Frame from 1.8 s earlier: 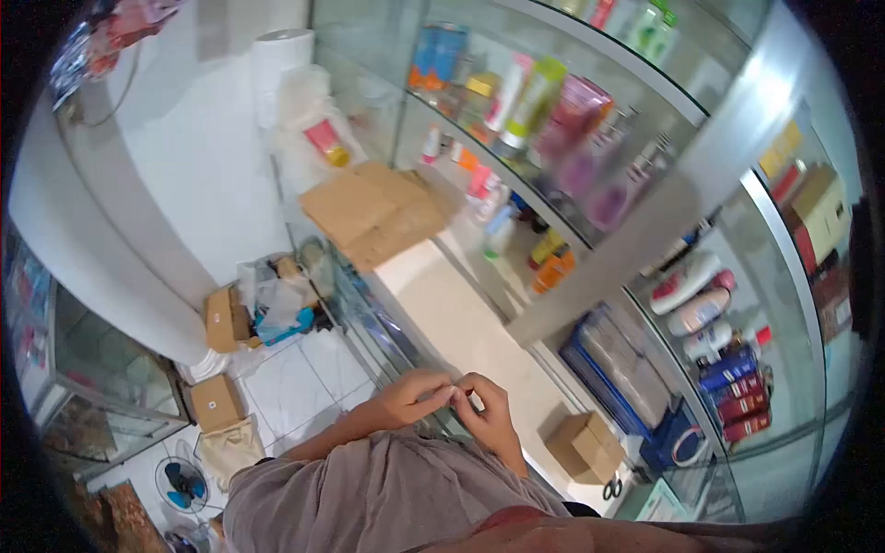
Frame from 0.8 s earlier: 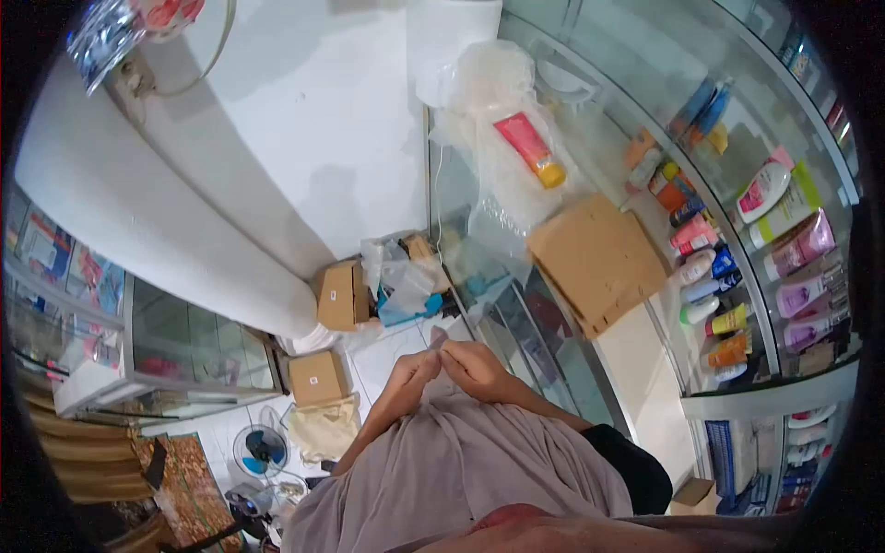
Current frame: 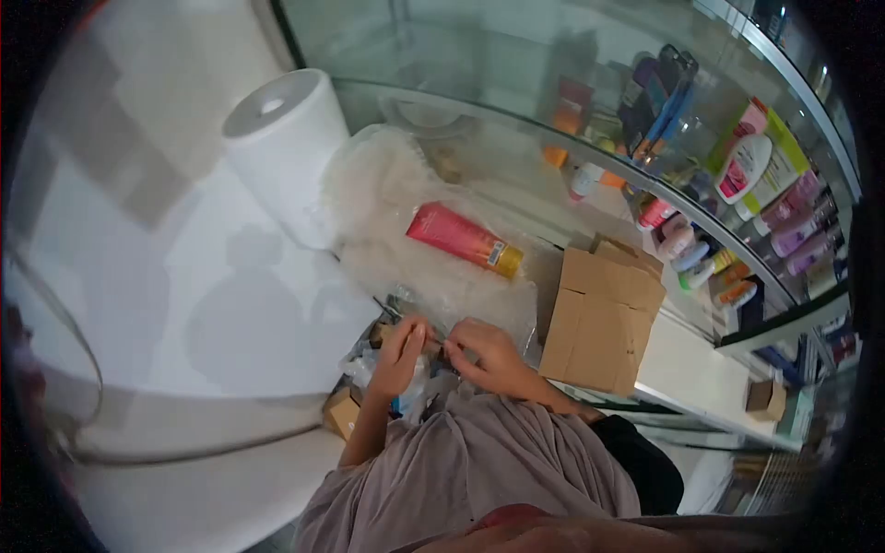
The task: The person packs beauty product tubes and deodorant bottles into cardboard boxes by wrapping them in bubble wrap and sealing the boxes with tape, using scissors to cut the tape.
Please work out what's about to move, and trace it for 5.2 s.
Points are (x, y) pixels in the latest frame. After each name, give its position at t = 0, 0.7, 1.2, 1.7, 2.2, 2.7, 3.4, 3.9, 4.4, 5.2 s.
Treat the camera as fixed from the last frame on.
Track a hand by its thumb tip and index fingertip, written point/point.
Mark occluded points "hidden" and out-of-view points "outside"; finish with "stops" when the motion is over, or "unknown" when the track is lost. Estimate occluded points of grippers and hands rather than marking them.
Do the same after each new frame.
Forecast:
pink tube with yellow cap: (463, 239) (478, 237) (474, 244) (467, 202) (419, 252) (471, 266) (462, 251) (430, 234) stops
clear bubble wrap sheet: (456, 283) (456, 283) (456, 283) (501, 261) (551, 228) (574, 240) (578, 251) (610, 328) (705, 412) (723, 361)
left hand: (422, 328)/(428, 334) (462, 240)/(462, 214) (456, 253)/(463, 211) (450, 221)/(442, 181) (415, 235)/(426, 188) (448, 269)/(460, 227) (462, 214)/(430, 186) (530, 303)/(502, 284) (697, 384)/(698, 361) (701, 292)/(698, 260)
right hand: (449, 349)/(453, 348) (476, 300)/(471, 282) (518, 315)/(505, 286) (578, 259)/(579, 256) (648, 281)/(644, 263) (667, 295)/(663, 273) (663, 335)/(658, 319) (674, 442)/(685, 416) (741, 477)/(746, 467) (774, 418)/(786, 400)

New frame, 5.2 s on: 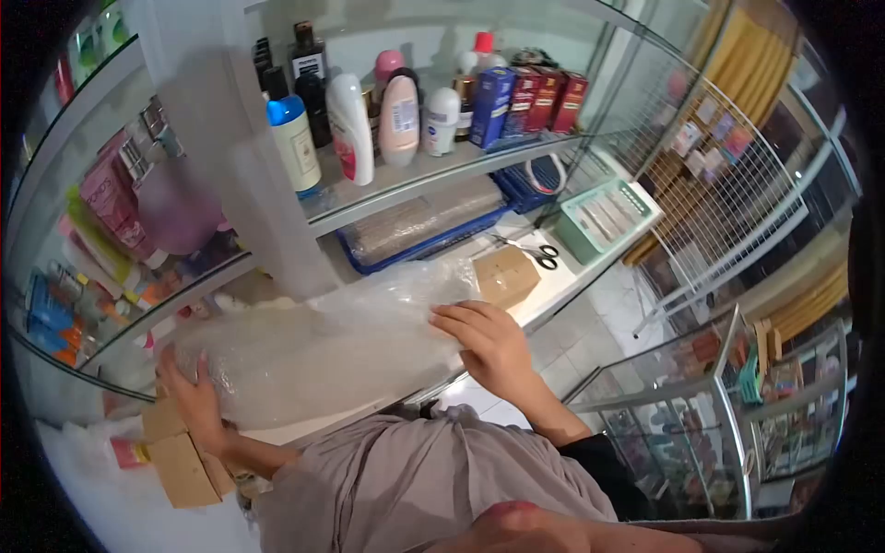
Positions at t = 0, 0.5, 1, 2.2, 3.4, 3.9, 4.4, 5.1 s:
clear bubble wrap sheet: (325, 353) (350, 360) (350, 367) (354, 359) (328, 375) (323, 376) (325, 377) (343, 361)
small taped cardboard box: (505, 276) (505, 276) (505, 276) (496, 281) (430, 318) (376, 350) (372, 349) (390, 344)
left hand: (200, 357)/(171, 340) (341, 371)/(301, 354) (354, 369)/(320, 344) (477, 319)/(476, 289) (408, 389)/(351, 330) (412, 385)/(357, 344) (409, 379)/(355, 344) (426, 376)/(372, 344)
right hand: (463, 342)/(438, 319) (420, 356)/(409, 324) (390, 361)/(379, 323) (550, 260)/(541, 256) (433, 263)/(416, 271) (363, 309)/(361, 304) (453, 306)/(469, 299) (476, 288)/(481, 295)

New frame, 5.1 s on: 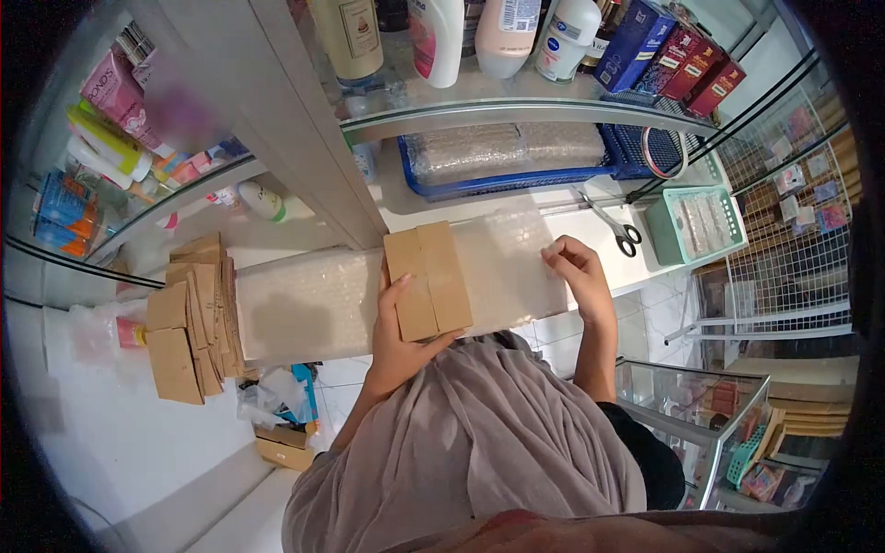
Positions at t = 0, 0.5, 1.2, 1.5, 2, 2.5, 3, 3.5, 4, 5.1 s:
clear bubble wrap sheet: (362, 297) (344, 297) (346, 295) (354, 294) (358, 295) (357, 294) (355, 297) (369, 298) stops
left hand: (454, 334)/(405, 281) (449, 336)/(401, 274) (448, 337)/(403, 269) (452, 334)/(413, 285) (448, 340)/(411, 287) (452, 336)/(413, 289) (462, 357)/(410, 273) (364, 300)/(338, 265) (360, 301)/(337, 267) (331, 337)/(326, 320)
right hand: (545, 253)/(549, 264) (428, 285)/(440, 289) (419, 304)/(410, 265) (470, 238)/(465, 212) (453, 214)/(442, 213) (455, 254)/(447, 236) (445, 289)/(414, 273) (413, 343)/(417, 309) (404, 337)/(418, 309) (403, 333)/(417, 307)

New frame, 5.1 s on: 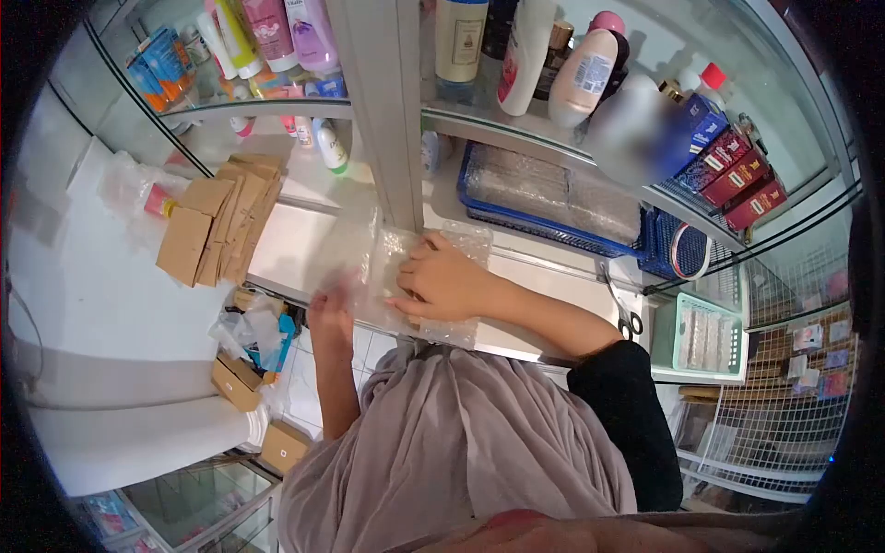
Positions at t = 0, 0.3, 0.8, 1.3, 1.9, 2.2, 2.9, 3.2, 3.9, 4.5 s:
clear bubble wrap sheet: (384, 270) (371, 268) (370, 267) (387, 271) (393, 273) (399, 271) (404, 292) (401, 277) (424, 273) (422, 281)
left hand: (333, 283)/(336, 269) (349, 290)/(359, 272) (370, 291)/(397, 267) (426, 301)/(414, 269) (431, 307)/(409, 271) (430, 305)/(404, 271) (393, 336)/(395, 319) (383, 272)/(394, 254) (437, 280)/(448, 247) (444, 291)/(454, 249)
right hand: (395, 305)/(418, 292) (395, 304)/(417, 291) (397, 294)/(404, 280) (410, 246)/(393, 237) (469, 310)/(447, 288) (472, 314)/(447, 286) (475, 315)/(448, 290) (472, 313)/(447, 290) (470, 313)/(448, 290) (469, 311)/(461, 298)

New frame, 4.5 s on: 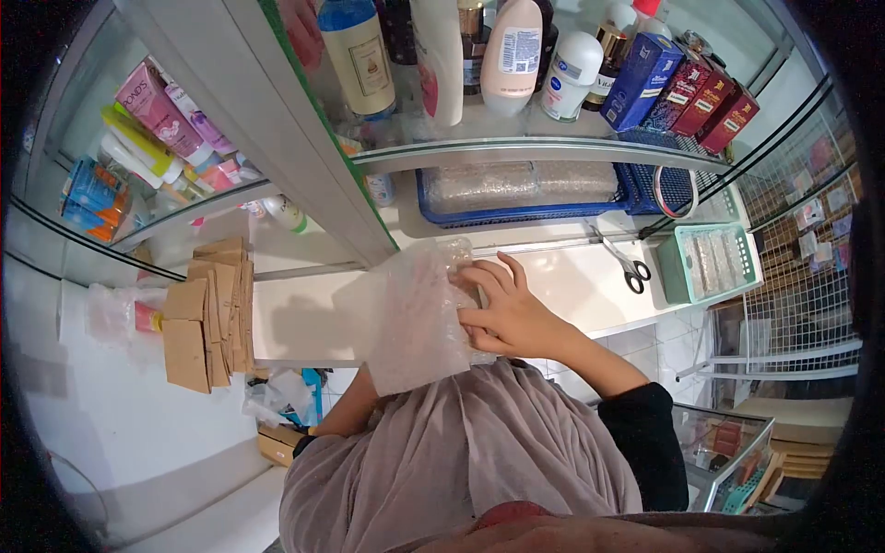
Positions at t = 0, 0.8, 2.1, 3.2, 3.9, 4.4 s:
clear bubble wrap sheet: (419, 315) (416, 306) (466, 301) (449, 301) (466, 314) (515, 304)
small taped cardboard box: (442, 307) (439, 304) (455, 305) (448, 304) (466, 317) (514, 307)
left hand: (444, 314)/(439, 271) (467, 361)/(470, 295) (464, 349)/(450, 277) (420, 306)/(416, 293) (442, 326)/(439, 293) (487, 319)/(496, 292)
right hand: (475, 331)/(463, 321) (419, 381)/(418, 332) (516, 302)/(516, 278) (463, 306)/(476, 262) (487, 336)/(521, 267) (546, 318)/(558, 249)

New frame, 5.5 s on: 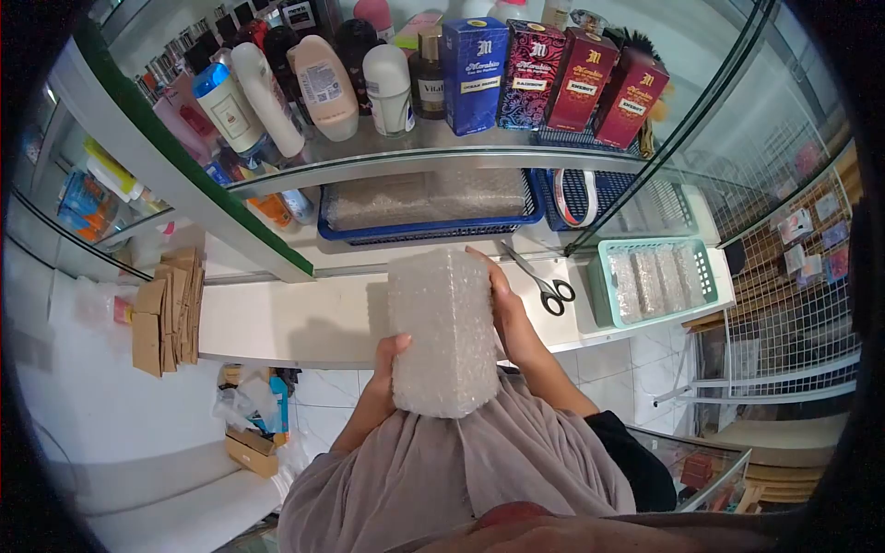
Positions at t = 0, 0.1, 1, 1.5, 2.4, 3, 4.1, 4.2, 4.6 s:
clear bubble wrap sheet: (441, 330) (433, 323) (388, 233) (369, 208) (388, 208) stops
small taped cardboard box: (441, 332) (433, 326) (388, 235) (369, 208) (388, 208) stops
left hand: (398, 333)/(430, 315) (382, 324)/(420, 306) (381, 276)/(332, 249) (371, 232)/(322, 204) (373, 208)/(319, 192) (402, 306)/(391, 270) (400, 313)/(389, 281) (394, 325)/(384, 291) (309, 387)/(294, 353)
right hand: (498, 280)/(472, 250) (500, 272)/(478, 246) (418, 259)/(431, 231) (408, 174)/(432, 165) (407, 196)/(428, 179) (408, 303)/(410, 267) (406, 312)/(408, 276) (397, 322)/(399, 284) (315, 385)/(302, 345)

